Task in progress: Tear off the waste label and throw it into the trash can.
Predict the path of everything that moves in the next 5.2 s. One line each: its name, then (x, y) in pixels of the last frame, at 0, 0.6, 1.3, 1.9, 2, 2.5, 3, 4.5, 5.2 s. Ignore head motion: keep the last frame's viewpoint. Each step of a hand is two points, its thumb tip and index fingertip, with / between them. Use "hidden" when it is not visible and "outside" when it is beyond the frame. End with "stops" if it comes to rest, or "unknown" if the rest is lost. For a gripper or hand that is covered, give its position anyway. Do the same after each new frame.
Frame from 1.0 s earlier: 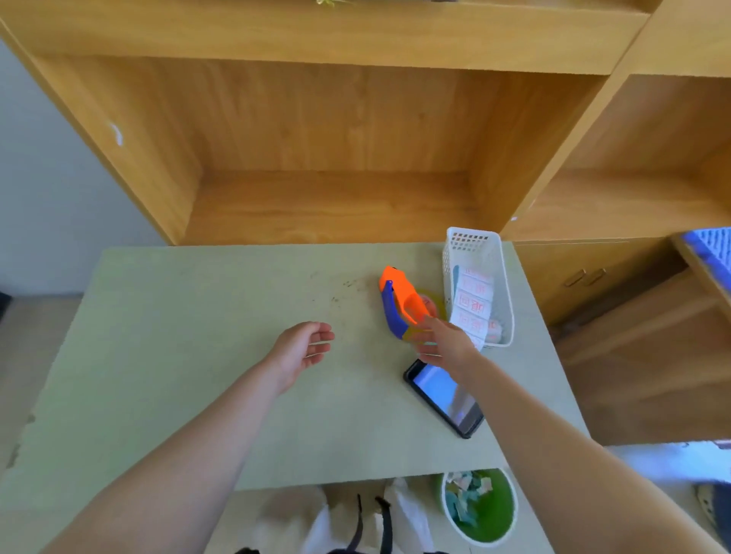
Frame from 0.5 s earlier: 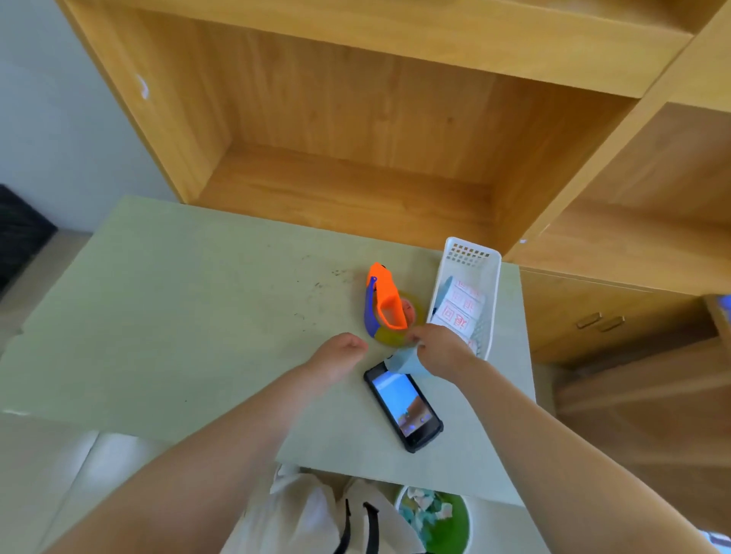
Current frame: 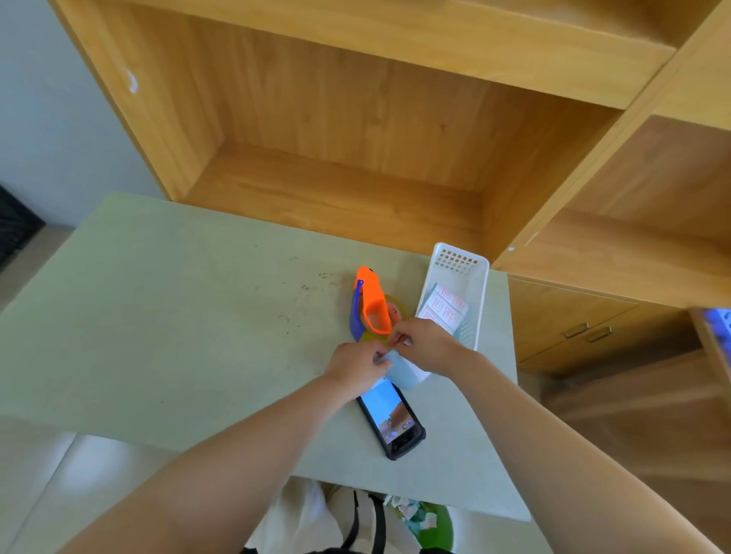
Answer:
strip of white labels with red print: (441, 313) (440, 316) (442, 312) (429, 338) (428, 342) (440, 307) (423, 316) (423, 316) hidden
light blue piece of waste label backing: (399, 368) (394, 361) (390, 363) (394, 364) (394, 365) (347, 358) (346, 353) (418, 522) hidden
left hand: (388, 358)/(385, 353) (385, 346)/(381, 358) (385, 355)/(380, 358) (393, 372)/(384, 374) (394, 374)/(386, 377) (327, 352)/(340, 331) (328, 356)/(333, 344) (343, 537)/(344, 524) (345, 512)/(346, 506)
right hand: (404, 344)/(391, 346) (400, 338)/(404, 350) (405, 331)/(408, 343) (410, 316)/(412, 330) (411, 315)/(413, 327) (389, 312)/(379, 308) (355, 360)/(352, 364) (400, 515)/(409, 530) (405, 509)/(425, 507)

